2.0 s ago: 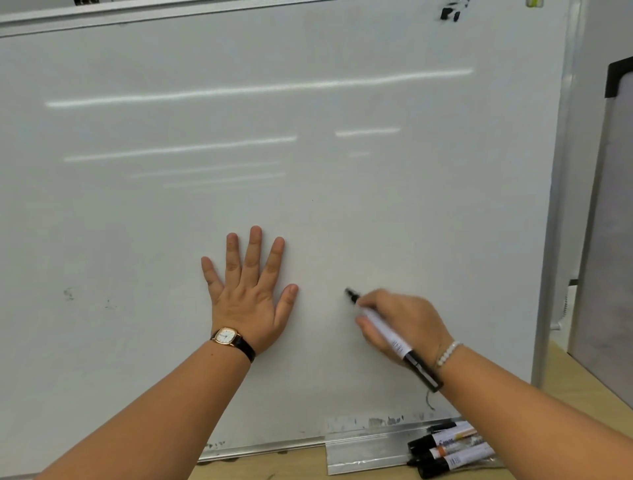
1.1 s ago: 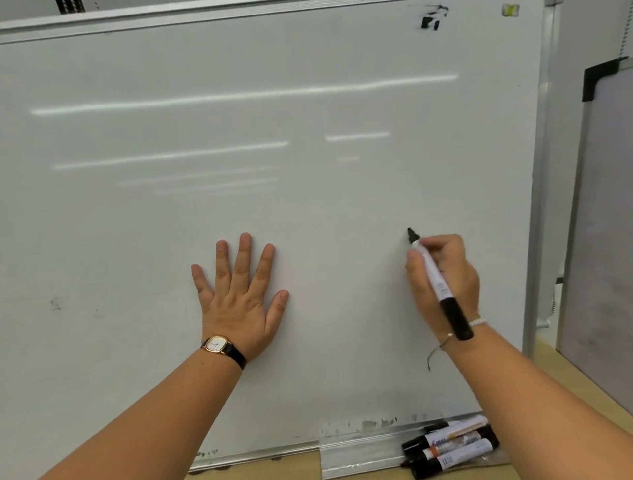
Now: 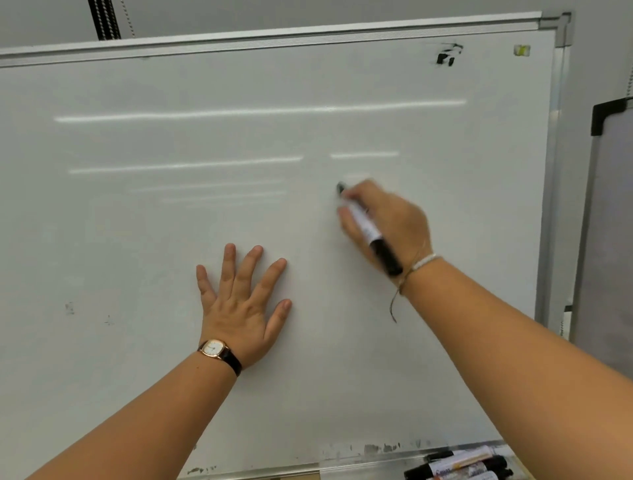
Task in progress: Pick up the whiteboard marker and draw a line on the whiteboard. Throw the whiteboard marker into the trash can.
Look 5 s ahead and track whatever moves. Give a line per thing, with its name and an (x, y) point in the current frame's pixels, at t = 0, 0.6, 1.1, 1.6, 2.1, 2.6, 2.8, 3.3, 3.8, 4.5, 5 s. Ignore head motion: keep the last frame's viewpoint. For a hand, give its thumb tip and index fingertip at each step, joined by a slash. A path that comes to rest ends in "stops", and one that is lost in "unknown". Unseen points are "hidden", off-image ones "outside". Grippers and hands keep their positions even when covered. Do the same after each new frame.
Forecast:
white Pilot marker with black cap: (368, 229) (352, 290) (418, 290) (457, 295) (425, 355) (398, 284) (372, 335) (376, 329) (384, 341) (388, 303) (361, 340)
left hand: (287, 293)/(277, 252) (298, 251)/(289, 196) (302, 258)/(290, 207) (302, 261)/(292, 214) (301, 268)/(290, 219) (300, 288)/(286, 237) (299, 299)/(282, 250) (364, 334)/(364, 333) (346, 338)/(353, 336) (328, 346)/(337, 341) (323, 358)/(332, 352)
right hand: (342, 202)/(347, 193) (325, 263)/(324, 251) (386, 262)/(382, 255) (421, 263)/(423, 262) (391, 324)/(395, 322) (361, 258)/(364, 257) (346, 313)/(354, 315) (374, 301)/(370, 299) (351, 349)/(341, 325) (393, 273)/(391, 278) (369, 318)/(369, 312)

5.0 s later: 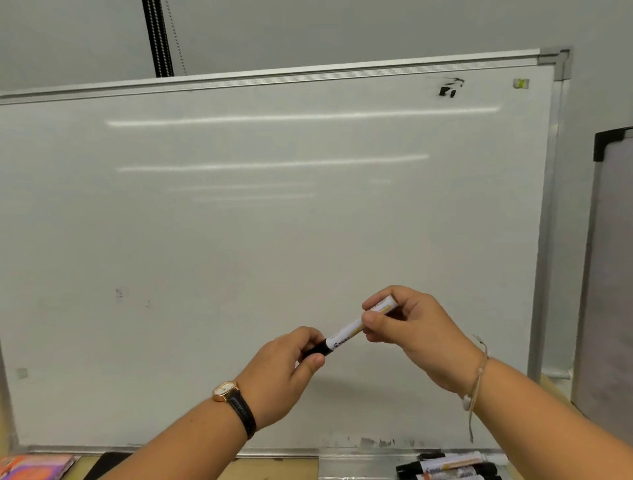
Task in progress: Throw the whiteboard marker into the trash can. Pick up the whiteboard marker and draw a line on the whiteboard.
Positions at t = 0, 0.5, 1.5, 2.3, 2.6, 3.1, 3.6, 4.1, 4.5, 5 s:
white Pilot marker with black cap: (349, 331) (338, 377) outside outside outside hidden hidden hidden hidden hidden
white Pilot marker with black cap: hidden outside outside outside outside outside outside outside (419, 473) (330, 448)
left hand: (323, 349)/(330, 344) (320, 367)/(323, 372) outside outside outside outside outside outside outside (273, 474)/(271, 402)
right hand: (363, 316)/(363, 311) (348, 370)/(333, 361) outside outside outside outside outside outside outside/(394, 459) (312, 418)/(328, 436)

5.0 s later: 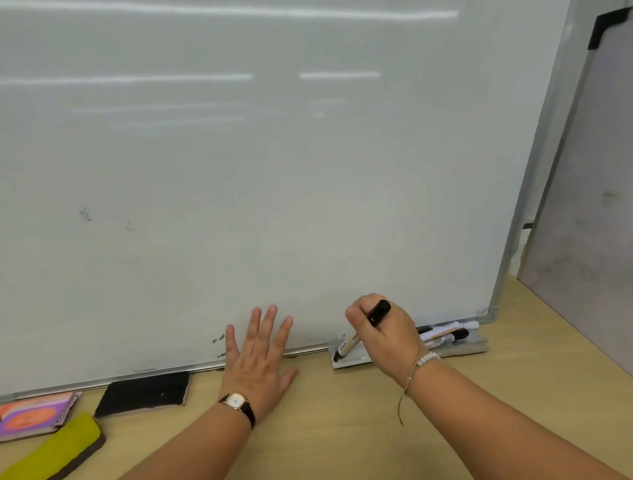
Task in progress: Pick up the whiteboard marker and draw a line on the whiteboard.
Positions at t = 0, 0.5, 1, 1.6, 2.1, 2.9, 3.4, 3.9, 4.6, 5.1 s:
white Pilot marker with black cap: (362, 331) (287, 276) (297, 266) (327, 261) (327, 267) (358, 263) (321, 272) (270, 240) (334, 245) (354, 267)
left hand: (294, 366)/(283, 309) (258, 284)/(216, 223) (253, 273)/(220, 217) (249, 275)/(220, 224) (250, 277)/(220, 224) (247, 272)/(221, 224) (249, 272)/(221, 224) (247, 272)/(221, 224) (249, 277)/(221, 224) (249, 277)/(221, 225)
right hand: (346, 308)/(352, 324) (272, 273)/(271, 253) (282, 259)/(279, 246) (311, 254)/(308, 244) (314, 257)/(311, 249) (345, 251)/(342, 245) (293, 249)/(298, 243) (235, 217)/(238, 210) (297, 218)/(302, 214) (316, 240)/(323, 236)

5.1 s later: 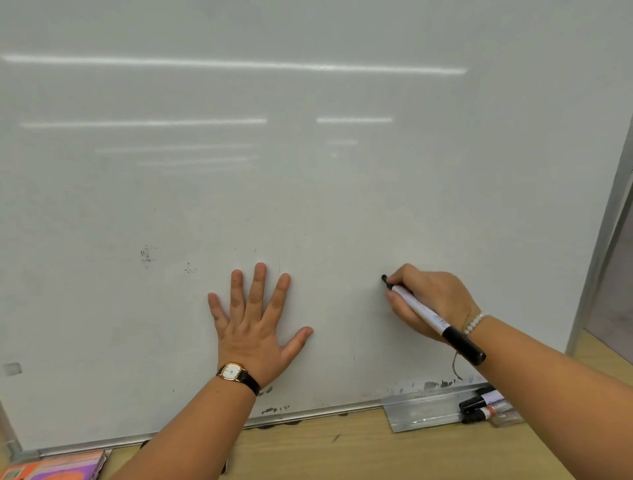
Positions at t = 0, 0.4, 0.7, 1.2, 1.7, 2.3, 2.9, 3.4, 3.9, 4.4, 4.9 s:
white Pilot marker with black cap: (433, 320) (467, 308) (475, 283) (391, 211) (366, 253) (373, 373) (362, 106) (327, 260) (348, 360) (394, 125) (382, 263)
left hand: (307, 324)/(282, 268) (307, 320)/(281, 267) (309, 321)/(281, 267) (308, 320)/(280, 267) (307, 320)/(280, 268) (307, 321)/(280, 269) (255, 215)/(233, 162) (262, 226)/(242, 178) (262, 230)/(244, 188) (259, 235)/(244, 188) (258, 237)/(243, 190)
right hand: (389, 287)/(391, 281) (426, 273)/(428, 266) (441, 243)/(445, 241) (359, 172)/(365, 171) (330, 217)/(335, 211) (337, 340)/(342, 335) (329, 69)/(334, 68) (289, 223)/(291, 216) (315, 337)/(314, 321) (357, 84)/(360, 85) (342, 224)/(345, 214)

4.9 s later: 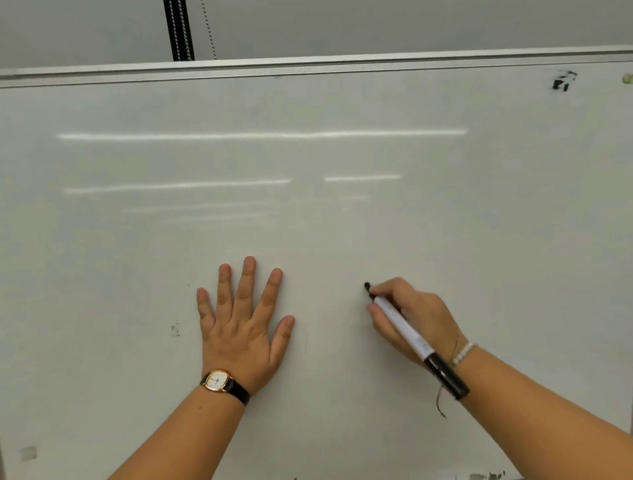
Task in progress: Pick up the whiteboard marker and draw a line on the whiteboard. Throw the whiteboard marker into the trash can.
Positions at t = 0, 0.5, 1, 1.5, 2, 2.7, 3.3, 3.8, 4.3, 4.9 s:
white Pilot marker with black cap: (415, 340) (437, 415) (407, 186) (352, 350) (359, 384) (364, 341) (401, 299) (378, 363) (356, 469) outside
left hand: (286, 310)/(272, 263) (289, 310)/(274, 264) (289, 310)/(274, 264) (287, 311)/(272, 264) (288, 315)/(272, 269) (359, 342)/(365, 325) (334, 350)/(341, 334) (343, 394)/(346, 390) outside outside
right hand: (371, 298)/(373, 287) (387, 377)/(385, 363) (374, 154)/(379, 153) (309, 320)/(313, 312) (353, 385)/(374, 401) (358, 331)/(355, 327) (429, 260)/(425, 269) (394, 325)/(397, 336) (373, 427)/(368, 417) outside

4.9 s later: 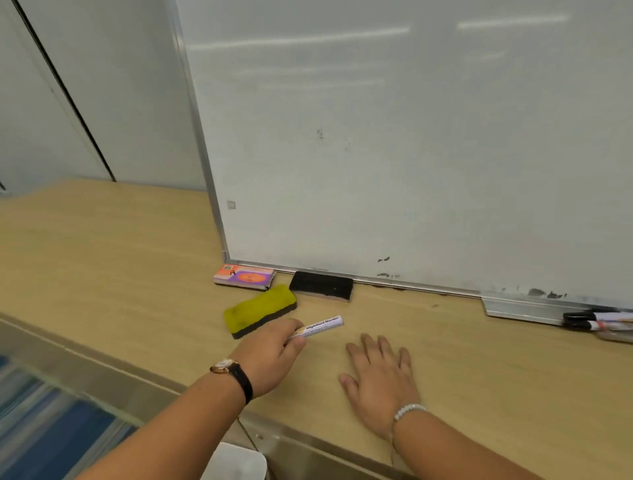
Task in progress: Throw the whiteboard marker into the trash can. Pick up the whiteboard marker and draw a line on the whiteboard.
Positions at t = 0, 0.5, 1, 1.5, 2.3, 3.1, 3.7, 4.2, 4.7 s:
white Pilot marker with black cap: (312, 329) (196, 427) outside outside hidden hidden hidden hidden hidden
Artline marker with orange and blue lettering: (605, 326) (605, 326) (605, 326) (605, 326) (605, 326) (627, 280) (563, 169) (584, 133) (583, 188)
left hand: (304, 328)/(308, 322) (187, 424)/(192, 421) (180, 469)/(197, 449) (171, 360)/(185, 354) (525, 331)/(525, 312) (510, 336)/(496, 305) (488, 187)/(468, 116) (487, 167)/(457, 88) (483, 168)/(458, 93)
right hand: (340, 367)/(345, 338) (262, 356)/(275, 326) (263, 355)/(275, 326) (280, 353)/(289, 334) (612, 341)/(598, 325) outside (523, 139)/(527, 136) (538, 100)/(541, 103) (538, 155)/(539, 158)

